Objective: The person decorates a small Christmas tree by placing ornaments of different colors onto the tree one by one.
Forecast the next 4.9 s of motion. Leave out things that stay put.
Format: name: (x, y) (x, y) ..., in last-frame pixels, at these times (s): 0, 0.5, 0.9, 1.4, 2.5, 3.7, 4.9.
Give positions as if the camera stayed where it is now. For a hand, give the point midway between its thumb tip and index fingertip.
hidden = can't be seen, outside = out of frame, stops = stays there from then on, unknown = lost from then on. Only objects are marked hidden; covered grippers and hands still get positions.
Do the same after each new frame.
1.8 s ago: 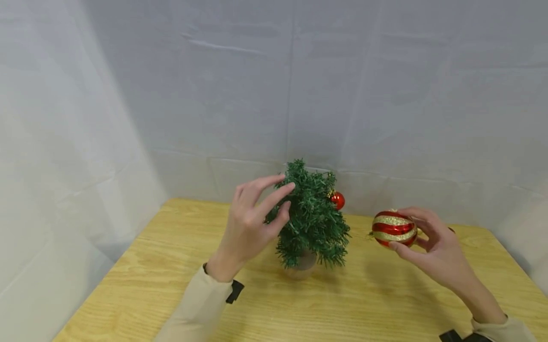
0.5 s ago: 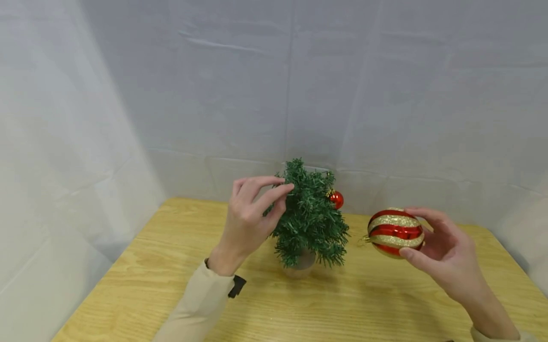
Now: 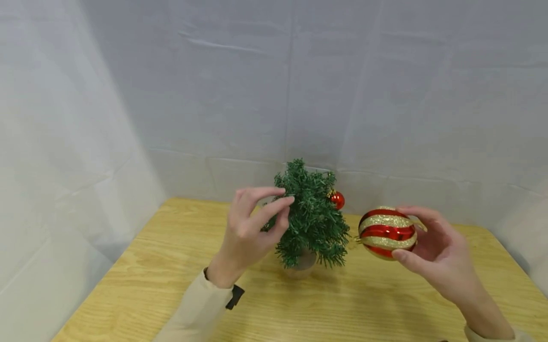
red and gold striped ornament: (388, 233) (378, 233) (375, 234) (372, 236) (369, 255) (362, 254) (360, 259)
left hand: (282, 203) (306, 241) (317, 252) (322, 250) (315, 246) (318, 257) (309, 253)
right hand: (385, 229) (378, 229) (374, 230) (371, 231) (352, 244) (326, 253) (327, 259)

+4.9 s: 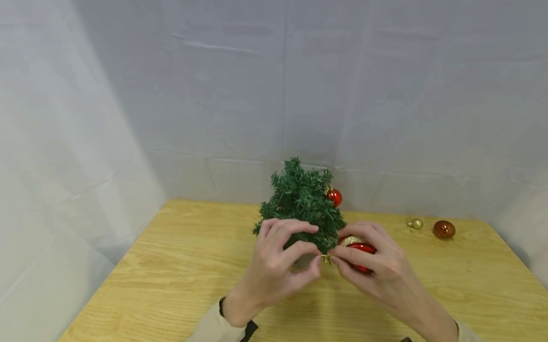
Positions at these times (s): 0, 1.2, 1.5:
red and gold striped ornament: (357, 256) (328, 272) (323, 273)
left hand: (307, 251) (308, 244) (299, 236)
right hand: (325, 256) (325, 247) (318, 236)

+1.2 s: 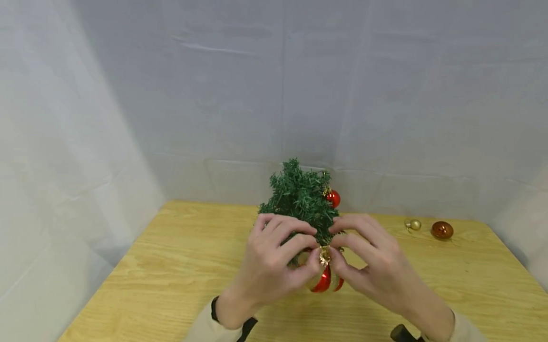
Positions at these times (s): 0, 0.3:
left hand: (307, 244) (297, 237)
right hand: (323, 247) (316, 236)

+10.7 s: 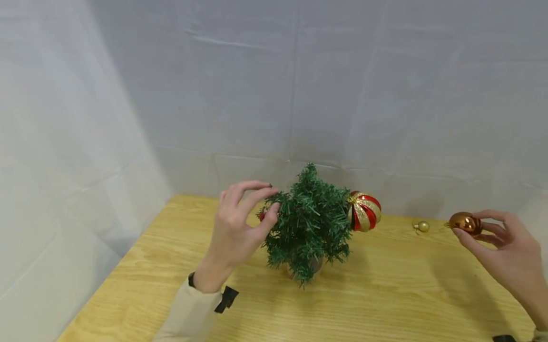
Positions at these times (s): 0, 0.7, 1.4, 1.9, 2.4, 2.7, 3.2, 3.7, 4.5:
shiny copper ball ornament: (465, 224) (461, 225) (448, 235) (438, 239) (423, 252) (411, 255) (385, 260) (365, 259) (348, 258)
small green Christmas tree: (308, 225) (308, 225) (305, 224) (305, 225) (301, 222) (300, 222) (295, 219) stops
left hand: (271, 198) (270, 195) (270, 197) (269, 199) (269, 197) (268, 197) (269, 203) (289, 238) (309, 256)
right hand: (452, 222) (450, 222) (441, 235) (431, 238) (416, 251) (403, 255) (377, 259) (358, 259) (341, 257)

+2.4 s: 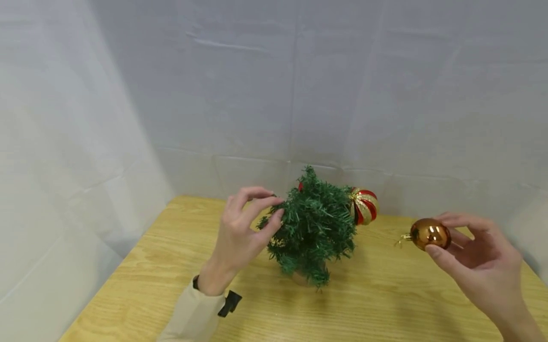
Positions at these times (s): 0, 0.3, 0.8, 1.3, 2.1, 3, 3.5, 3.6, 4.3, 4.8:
shiny copper ball ornament: (430, 235) (424, 239) (405, 249) (384, 251) (369, 253) (369, 256) (371, 256) (373, 256) (371, 276) (361, 269)
left hand: (275, 206) (275, 206) (280, 212) (309, 245) (328, 259) (328, 261) (327, 258) (326, 257) (320, 260) (318, 254)
right hand: (424, 235) (416, 241) (397, 249) (377, 252) (362, 254) (362, 255) (363, 256) (364, 255) (333, 270) (337, 257)

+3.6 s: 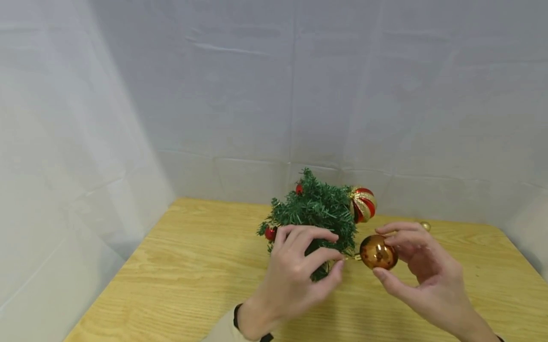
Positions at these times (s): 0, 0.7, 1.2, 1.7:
shiny copper ball ornament: (378, 253) (378, 274) (368, 267) (334, 270)
left hand: (331, 258) (327, 261) (324, 256) (321, 243)
right hand: (370, 253) (341, 271) (343, 257) (341, 246)

